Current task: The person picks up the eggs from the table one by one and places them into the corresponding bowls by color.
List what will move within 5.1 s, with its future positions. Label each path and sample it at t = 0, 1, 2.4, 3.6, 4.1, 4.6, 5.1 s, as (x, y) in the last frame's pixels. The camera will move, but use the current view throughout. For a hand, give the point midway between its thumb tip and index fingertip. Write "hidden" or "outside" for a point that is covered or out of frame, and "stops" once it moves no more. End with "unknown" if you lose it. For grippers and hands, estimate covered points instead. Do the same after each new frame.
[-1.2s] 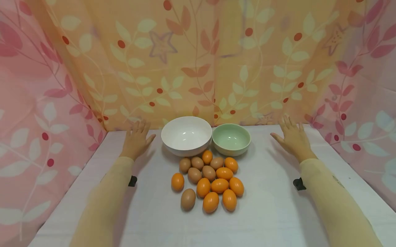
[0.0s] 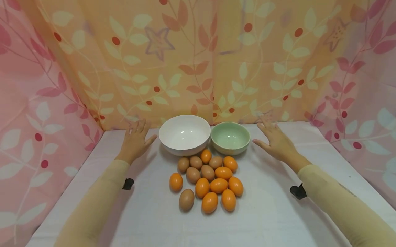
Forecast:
left hand: (151, 129) (157, 135) (157, 133) (159, 136) stops
right hand: (257, 133) (246, 144) (242, 152) (239, 158) (236, 160) (232, 161) (231, 161)

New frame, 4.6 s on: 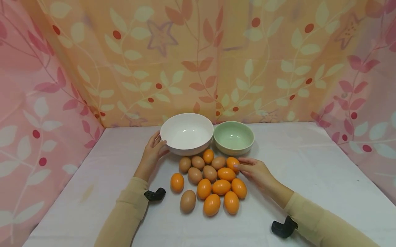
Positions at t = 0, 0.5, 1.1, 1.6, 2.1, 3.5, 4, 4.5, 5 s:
orange egg: (233, 165) (233, 165) (234, 166) (238, 165) (232, 160) (208, 141) (201, 135) (194, 131) (186, 128)
right hand: (235, 162) (234, 162) (235, 164) (239, 163) (232, 158) (209, 139) (201, 132) (194, 128) (186, 125)

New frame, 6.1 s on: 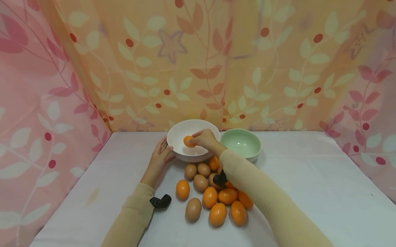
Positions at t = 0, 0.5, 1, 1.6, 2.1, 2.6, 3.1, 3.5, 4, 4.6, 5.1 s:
orange egg: (189, 141) (190, 145) (190, 148) stops
right hand: (189, 140) (188, 145) (189, 147) (189, 149) (189, 149) (189, 146) (196, 137) (213, 139) (230, 150) (237, 163) (238, 170)

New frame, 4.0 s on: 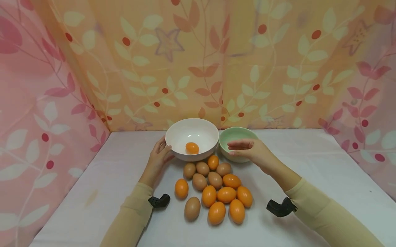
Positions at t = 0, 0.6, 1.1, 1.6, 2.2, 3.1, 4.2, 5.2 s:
orange egg: (231, 181) (231, 181) (231, 181) (231, 181) (231, 181) (231, 181) (231, 180) (232, 168)
right hand: (228, 149) (235, 161) (237, 168) (236, 173) (233, 177) (231, 180) (231, 178) (234, 163)

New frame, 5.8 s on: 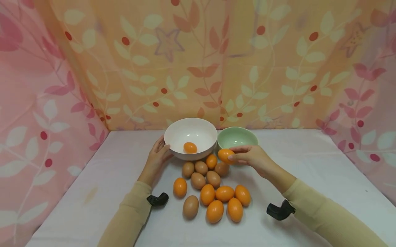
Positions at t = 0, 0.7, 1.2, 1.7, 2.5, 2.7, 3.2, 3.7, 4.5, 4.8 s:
orange egg: (226, 156) (221, 150) (214, 143) (208, 136) (199, 132) (198, 132) (195, 131) (193, 135) (194, 141) (194, 143)
right hand: (228, 154) (223, 147) (215, 140) (208, 134) (199, 130) (197, 130) (195, 129) (193, 134) (193, 140) (194, 142)

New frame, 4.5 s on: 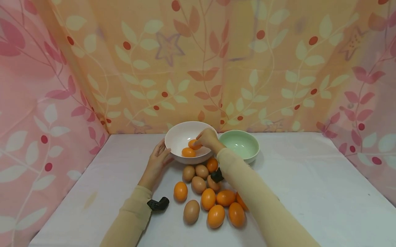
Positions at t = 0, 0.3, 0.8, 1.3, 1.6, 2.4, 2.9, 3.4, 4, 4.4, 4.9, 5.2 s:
right hand: (194, 143) (194, 145) (194, 146) (193, 141) (197, 137) (232, 154) (239, 166) (247, 175) (249, 183) (247, 185) (246, 188) (245, 190)

